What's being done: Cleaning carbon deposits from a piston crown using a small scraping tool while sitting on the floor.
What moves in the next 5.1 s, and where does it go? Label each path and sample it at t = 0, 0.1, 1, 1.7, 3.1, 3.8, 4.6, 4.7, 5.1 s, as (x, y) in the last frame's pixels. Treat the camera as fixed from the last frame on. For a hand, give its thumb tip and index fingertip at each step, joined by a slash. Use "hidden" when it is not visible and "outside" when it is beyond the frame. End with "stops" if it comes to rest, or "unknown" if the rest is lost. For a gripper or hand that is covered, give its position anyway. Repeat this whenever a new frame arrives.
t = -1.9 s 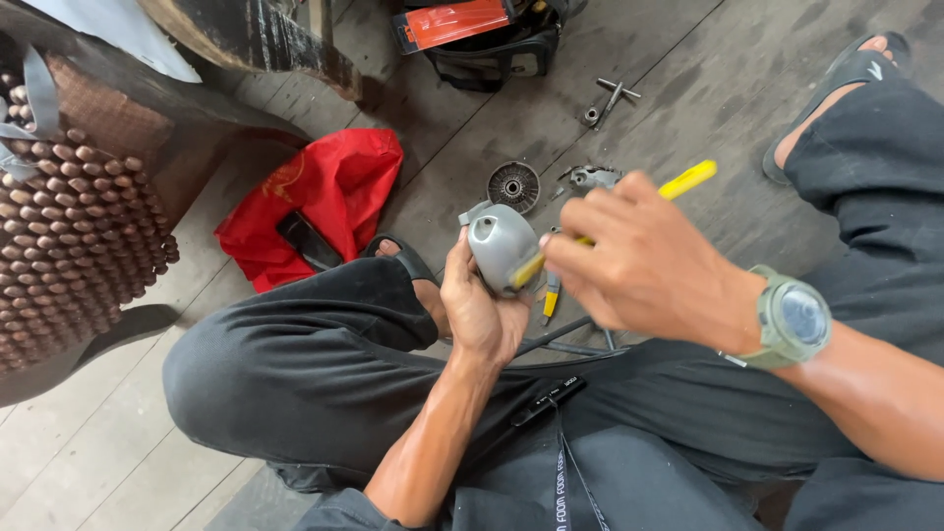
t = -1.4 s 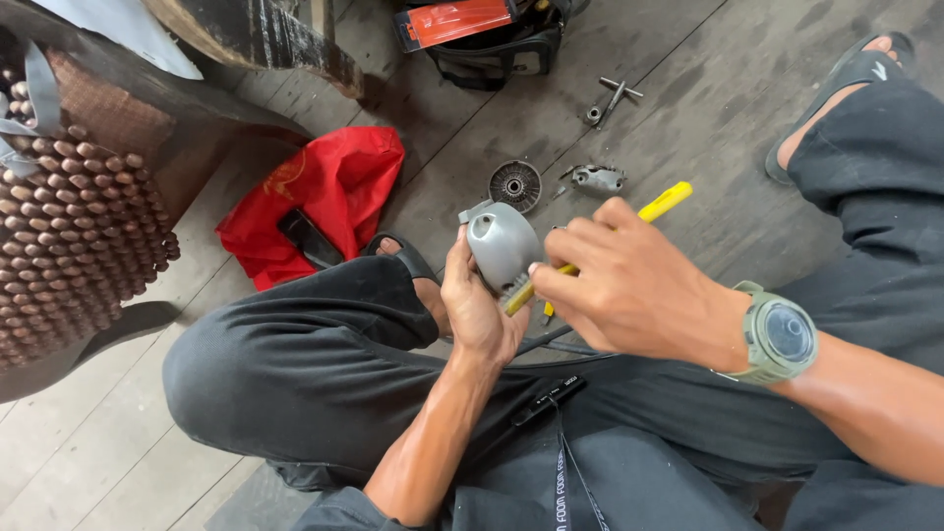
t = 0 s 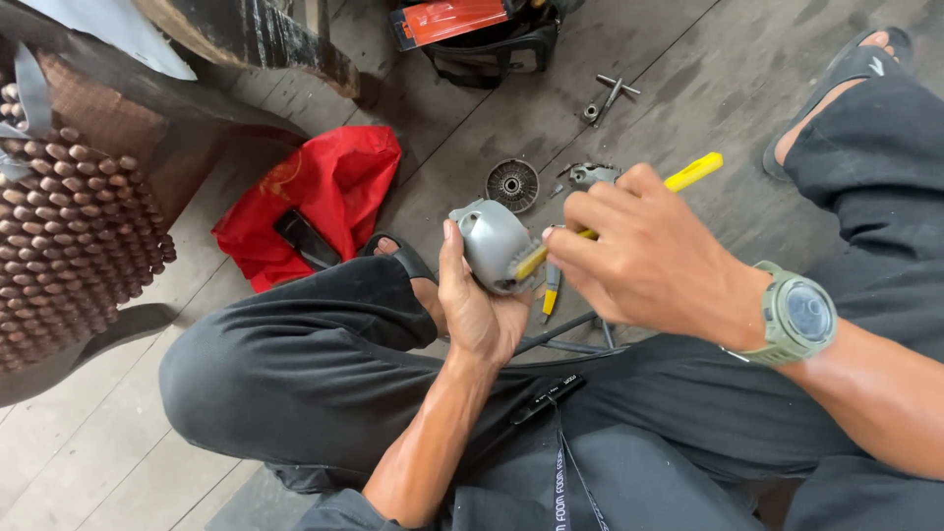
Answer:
silver domed metal housing: (496, 246) (494, 246) (500, 241) (508, 246) (513, 240) (517, 232) stops
yellow-handled wire brush: (617, 217) (602, 235) (610, 228) (614, 236) (631, 239) (639, 236) (645, 238) stops
left hand: (446, 222)/(497, 220) (449, 225)/(499, 223) (450, 219)/(505, 212) (456, 220)/(515, 223) (458, 205)/(527, 209) (460, 200)/(531, 202) stops
right hand: (557, 246)/(578, 251) (552, 271)/(569, 275) (549, 256)/(581, 269) (558, 272)/(569, 264) (567, 269)/(572, 265) (572, 263)/(579, 262) (575, 266)/(586, 259) (575, 267)/(585, 260) (575, 275)/(586, 274)

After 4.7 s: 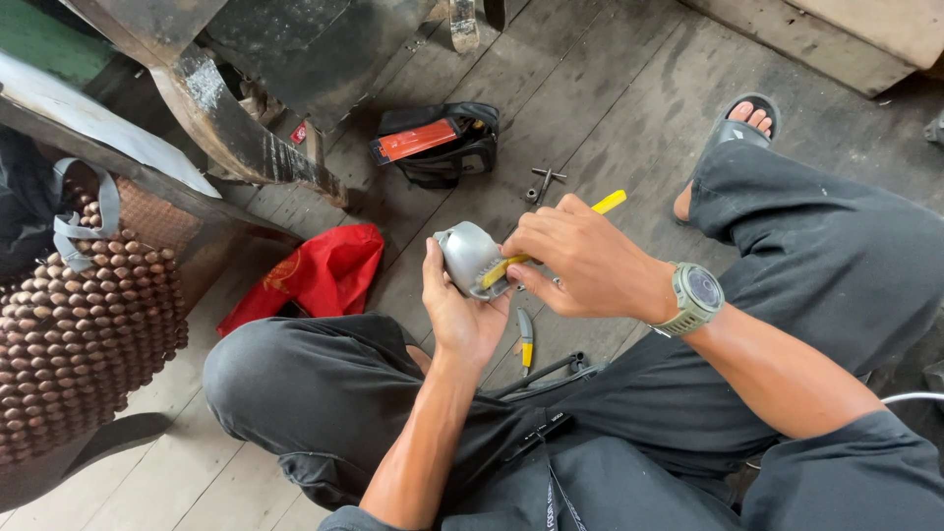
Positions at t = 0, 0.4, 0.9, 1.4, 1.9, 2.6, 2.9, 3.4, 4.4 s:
silver domed metal housing: (472, 260) (473, 262) (479, 260) (489, 253) stops
yellow-handled wire brush: (553, 239) (551, 242) (561, 235) (572, 231) (576, 232) (577, 231) (577, 228) (573, 234) (580, 226)
left hand: (427, 239)/(481, 241) (428, 238)/(481, 240) (434, 238)/(487, 240) (445, 230)/(498, 235) (447, 230)/(499, 234) stops
right hand: (509, 268)/(516, 262) (510, 273)/(518, 272) (515, 264)/(527, 262) (529, 259)/(535, 259) (529, 260)/(540, 258) (531, 259)/(539, 256) (530, 258)/(538, 255) (530, 263)/(539, 261) (533, 254)/(542, 253)

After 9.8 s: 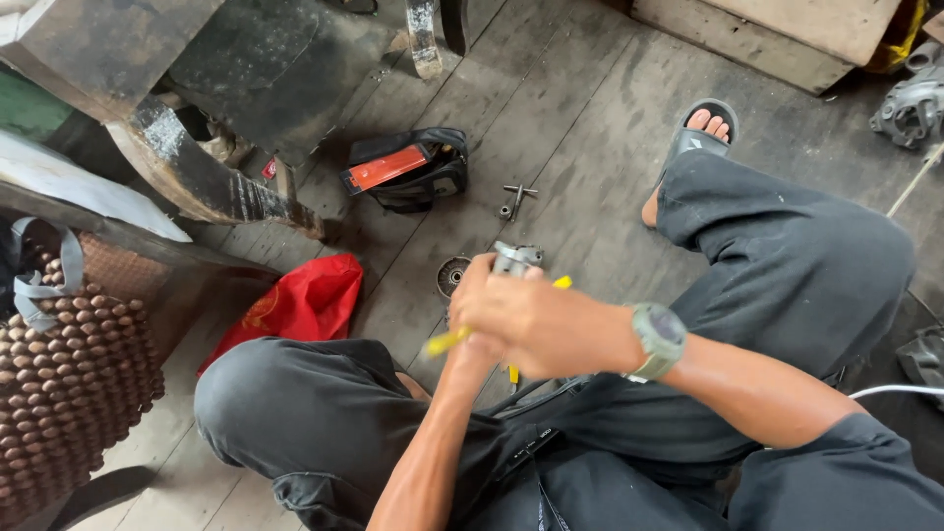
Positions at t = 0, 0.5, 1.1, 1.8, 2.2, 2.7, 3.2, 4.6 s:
silver domed metal housing: (510, 270) (477, 269) (471, 272) (466, 274) (466, 275) (464, 275) (463, 275) (546, 253)
yellow-handled wire brush: (497, 314) (533, 254) (533, 256) (545, 239) (550, 230) (536, 251) (548, 228) (625, 241)
left hand: (503, 285)/(508, 260) (450, 239)/(485, 253) (431, 245)/(482, 255) (424, 246)/(474, 255) (424, 247)/(475, 257) (423, 249)/(477, 256) (416, 249)/(468, 241) (505, 217)/(561, 220)
right hand: (472, 340)/(458, 331) (492, 273)/(498, 265) (494, 282)/(511, 281) (506, 260)/(519, 265) (511, 252)/(524, 257) (497, 278)/(514, 280) (506, 253)/(520, 254) (581, 263)/(583, 259)

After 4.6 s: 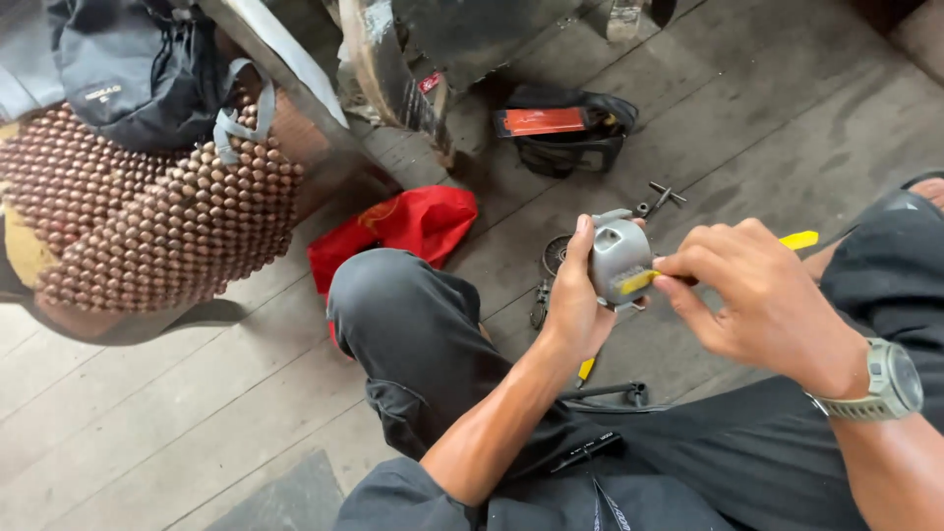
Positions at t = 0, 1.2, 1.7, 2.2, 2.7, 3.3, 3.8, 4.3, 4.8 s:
silver domed metal housing: (621, 260) (591, 257) (571, 266) stops
yellow-handled wire brush: (718, 263) (694, 246) (666, 246) (681, 232) (673, 234) (681, 225) (654, 252) (681, 225) (662, 241)
left hand: (584, 216)/(644, 228) (552, 218)/(611, 218) (528, 228)/(584, 226) (532, 226)/(585, 243) (529, 227)/(586, 241) (529, 230)/(582, 245) stops
right hand: (663, 278)/(667, 275) (638, 266)/(645, 265) (611, 271)/(624, 274) (624, 255)/(636, 259) (616, 260)/(630, 263) (621, 250)/(628, 249) (604, 277)/(612, 281) (625, 247)/(631, 249) (609, 267)/(616, 269)

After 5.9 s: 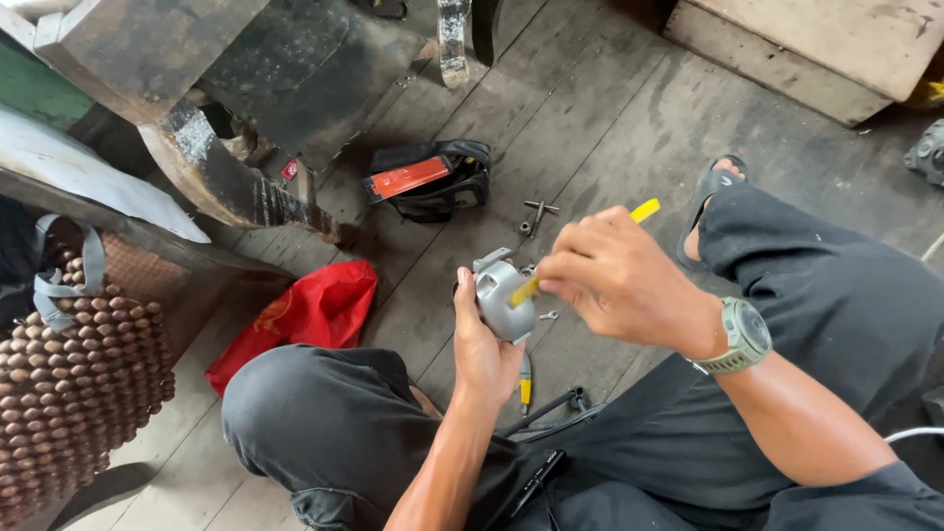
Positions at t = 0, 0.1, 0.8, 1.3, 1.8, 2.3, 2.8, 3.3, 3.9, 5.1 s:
silver domed metal housing: (503, 298) (503, 296) (499, 302) (492, 302) (501, 301) (507, 304) (518, 311) (516, 312) (504, 315) (514, 314)
yellow-handled wire brush: (584, 252) (580, 259) (574, 273) (571, 262) (569, 280) (587, 251) (582, 259) (577, 269) (592, 257) (591, 255)
left hand: (463, 275)/(506, 268) (460, 275)/(506, 265) (456, 275)/(507, 268) (453, 275)/(495, 266) (463, 277)/(505, 269) (464, 276)/(505, 276) (479, 280)/(522, 283) (476, 280)/(519, 285) (461, 275)/(502, 299) (477, 284)/(515, 292)
right hand: (540, 279)/(545, 281) (535, 289)/(542, 290) (532, 299)/(531, 306) (532, 289)/(533, 292) (530, 310)/(529, 314) (548, 277)/(548, 274) (545, 285)/(545, 283) (539, 291)/(542, 290) (555, 274)/(557, 269) (556, 280)/(557, 282)

